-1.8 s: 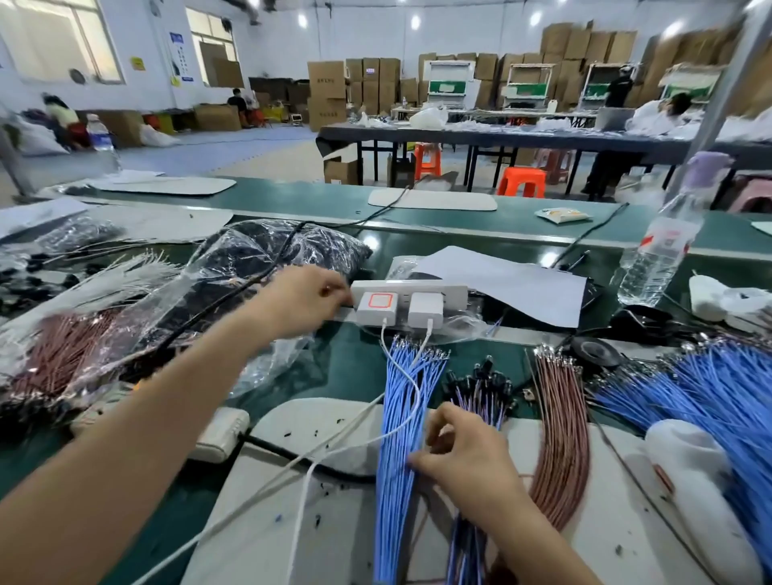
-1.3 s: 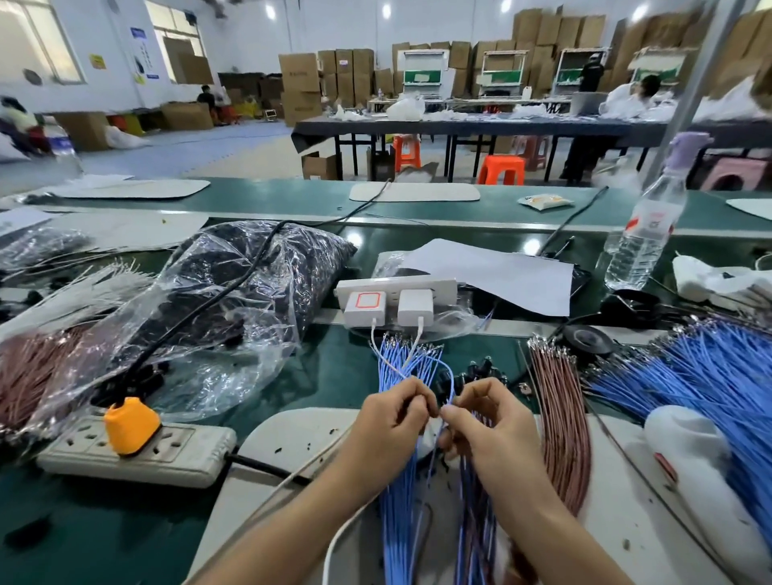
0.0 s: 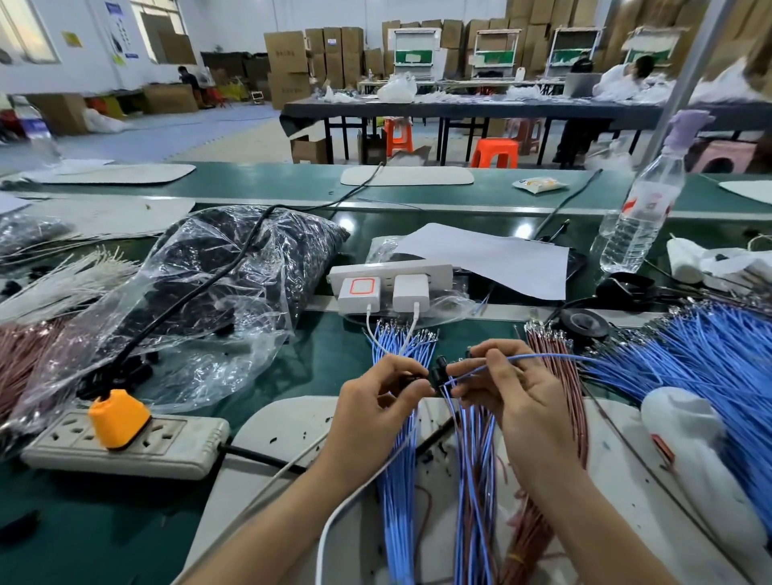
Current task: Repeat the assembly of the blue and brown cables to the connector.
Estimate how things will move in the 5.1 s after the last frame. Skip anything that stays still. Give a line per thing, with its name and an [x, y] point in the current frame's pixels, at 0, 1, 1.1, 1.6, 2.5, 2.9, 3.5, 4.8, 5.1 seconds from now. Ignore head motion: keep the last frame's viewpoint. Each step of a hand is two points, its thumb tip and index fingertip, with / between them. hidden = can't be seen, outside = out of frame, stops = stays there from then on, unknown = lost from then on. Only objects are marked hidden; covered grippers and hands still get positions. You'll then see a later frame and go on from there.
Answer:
blue cable: [531, 356] [529, 359] [529, 362] [523, 361] [547, 401] [539, 399] [548, 399] [556, 337] [550, 346]
black connector with attached cables: [439, 376] [426, 382] [426, 382] [434, 385] [433, 400] [430, 401] [433, 396] [455, 393] [453, 394]
left hand: [430, 381]/[428, 377] [430, 394]/[430, 376] [429, 394]/[430, 375] [434, 394]/[442, 371] [440, 404]/[439, 406] [437, 402]/[438, 408] [438, 402]/[443, 398] [443, 400]/[449, 401] [443, 396]/[447, 403]
right hand: [488, 349]/[471, 355] [475, 359]/[455, 367] [471, 364]/[452, 370] [454, 363]/[443, 374] outside outside outside [471, 385]/[469, 376] [461, 389]/[457, 393]

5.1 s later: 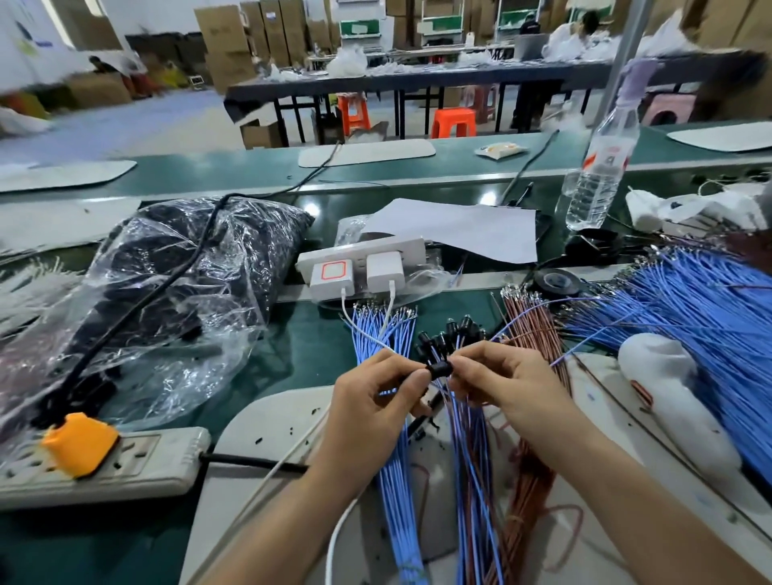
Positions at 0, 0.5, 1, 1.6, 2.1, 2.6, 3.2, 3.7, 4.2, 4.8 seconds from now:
blue cable: [531, 309] [523, 324] [522, 326] [516, 327] [524, 328] [525, 324] [467, 353] [454, 367] [458, 375] [473, 367]
black connector with attached cables: [439, 369] [442, 374] [449, 374] [442, 373] [442, 377] [432, 376] [410, 355] [403, 350] [411, 354] [420, 363]
left hand: [429, 372]/[434, 379] [444, 382]/[452, 348] [444, 382]/[449, 350] [446, 379]/[442, 359] [448, 383]/[445, 362] [443, 385]/[446, 359] [420, 365]/[425, 349] [413, 360]/[418, 349] [419, 365]/[426, 352] [431, 373]/[438, 357]
right hand: [447, 363]/[443, 367] [449, 372]/[434, 374] [443, 371]/[426, 374] [436, 383]/[443, 375] [432, 385]/[434, 381] [438, 395]/[435, 390] [423, 273]/[409, 278] [416, 284]/[413, 282] [428, 279]/[417, 278] [411, 286]/[413, 275]

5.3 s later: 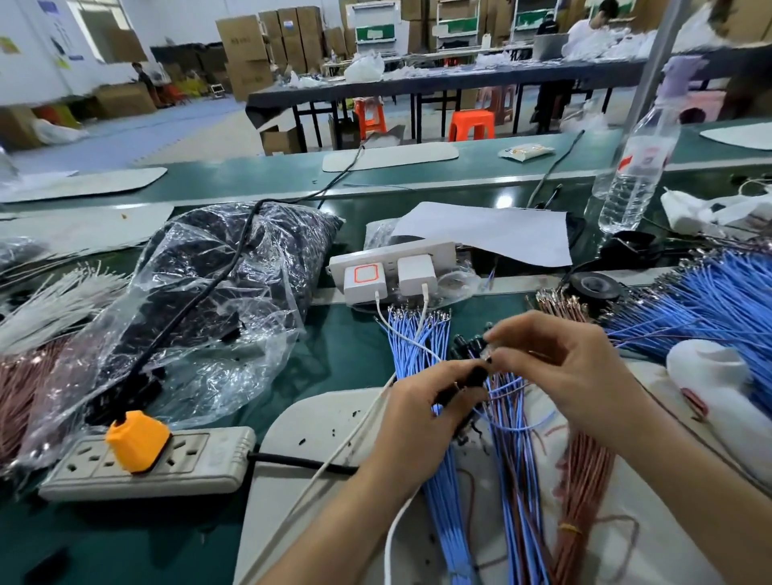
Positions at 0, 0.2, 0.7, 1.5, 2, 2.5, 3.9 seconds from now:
blue cable: [513, 386] [521, 387] [586, 342] [592, 342] [601, 342] [588, 345] [586, 346]
black connector with attached cables: [475, 375] [474, 378] [485, 387] [492, 388] [496, 392] [494, 397] [497, 399]
left hand: [480, 392]/[491, 363] [480, 391]/[495, 364] [485, 398]/[496, 364] [495, 401]/[496, 380] [497, 405]/[497, 386] [497, 410]/[495, 392] [495, 404]/[494, 398]
right hand: [487, 359]/[481, 342] [509, 369]/[505, 354] [501, 386]/[498, 377] [506, 380]/[507, 386] [509, 394]/[511, 387] [507, 406]/[507, 399] [502, 401]/[512, 398]

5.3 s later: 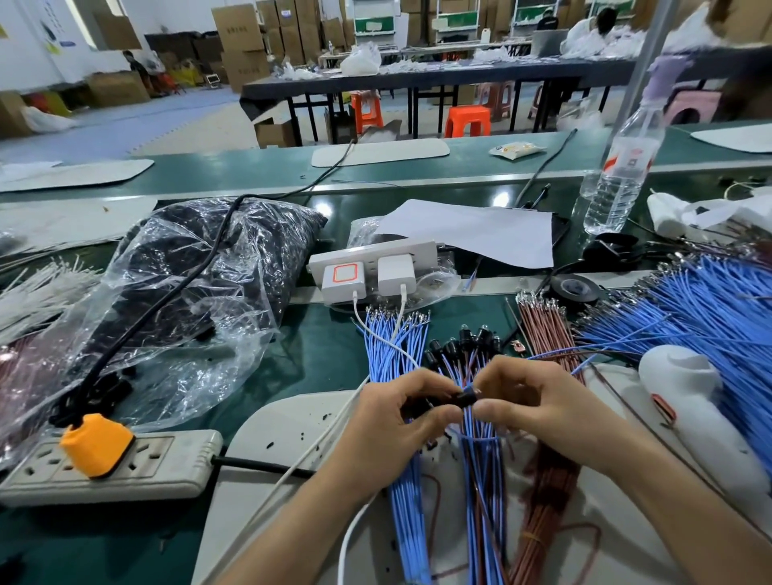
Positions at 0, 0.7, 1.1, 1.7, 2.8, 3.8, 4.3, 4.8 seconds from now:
blue cable: [555, 352] [495, 270] [422, 213] [485, 336] [571, 326] [587, 339] [587, 339] [544, 373]
black connector with attached cables: [466, 397] [498, 342] [521, 303] hidden [462, 326] stops
small black connector: hidden hidden hidden hidden hidden [441, 365] [440, 363] [425, 357]
left hand: [466, 410]/[460, 393] [388, 277]/[379, 267] [301, 195]/[294, 192] [444, 337]/[440, 326] [448, 375]/[451, 332] [449, 374]/[459, 343] [456, 384]/[449, 354] [437, 367]/[423, 344]

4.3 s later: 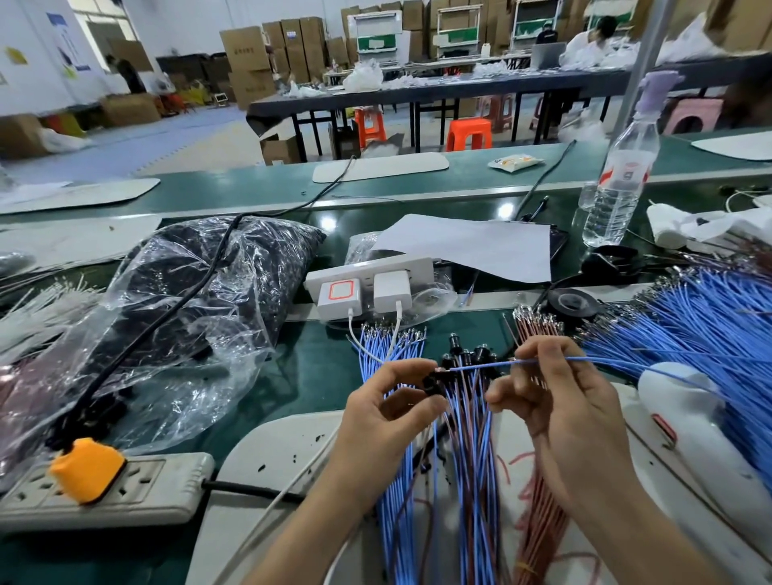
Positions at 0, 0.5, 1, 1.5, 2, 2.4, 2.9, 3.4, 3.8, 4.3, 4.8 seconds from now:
blue cable: [579, 359] [535, 395] [415, 311] [571, 337] [587, 384] [590, 397] [589, 406] [574, 406] [492, 341] [348, 373] [348, 364]
small black connector: [432, 384] [416, 379] [312, 344] [433, 391] [436, 395] [438, 397] [443, 400] [501, 370] [545, 348] [465, 392] [458, 399]
left hand: [448, 405]/[440, 374] [428, 389]/[413, 365] [328, 348]/[330, 335] [435, 397]/[446, 368] [440, 402]/[439, 381] [442, 405]/[443, 385] [448, 406]/[449, 389] [456, 407]/[444, 408] [338, 377]/[355, 350] [455, 395]/[454, 366] [446, 395]/[451, 383]
right hand: [543, 347]/[516, 363] [468, 393]/[455, 385] [569, 329]/[548, 318] [522, 350]/[509, 357] [494, 367]/[489, 378] [487, 372]/[481, 384] [480, 380]/[472, 385] [448, 406]/[443, 363] [563, 341]/[572, 340] [448, 401]/[463, 376] [445, 408]/[451, 385]

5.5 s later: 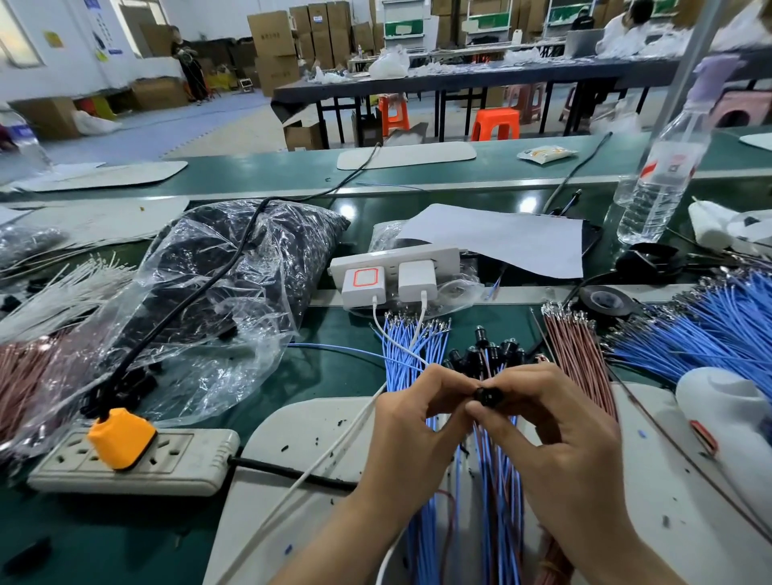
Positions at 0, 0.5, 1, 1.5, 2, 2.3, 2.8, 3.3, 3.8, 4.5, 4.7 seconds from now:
blue cable: [368, 353] [370, 354] [365, 354] [353, 360] [339, 364] [338, 377] [325, 376] [330, 362] [332, 366] [330, 399] [328, 401]
small black connector: [489, 396] [485, 397] [495, 383] [435, 357] [446, 362] [457, 367] [422, 349] [450, 378] [457, 387] [455, 372] [453, 369]
brown cable: hidden hidden hidden [570, 397] [568, 371] [522, 445] [508, 391] [630, 340] [640, 362] [548, 323] [534, 310]
left hand: [479, 395]/[474, 387] [476, 399]/[472, 393] [481, 391]/[466, 374] [443, 368]/[444, 355] [452, 370]/[456, 351] [469, 376]/[469, 363] [430, 363]/[429, 353] [454, 388]/[465, 373] [462, 395]/[477, 378] [476, 392]/[457, 368] [472, 384]/[455, 368]
right hand: [474, 404]/[482, 388] [471, 407]/[481, 387] [472, 395]/[502, 378] [543, 396]/[568, 405] [554, 365]/[564, 376] [478, 401]/[485, 400] [517, 373]/[501, 373] [610, 334]/[553, 343] [588, 346]/[537, 350] [468, 410]/[465, 389] [462, 437]/[486, 413]

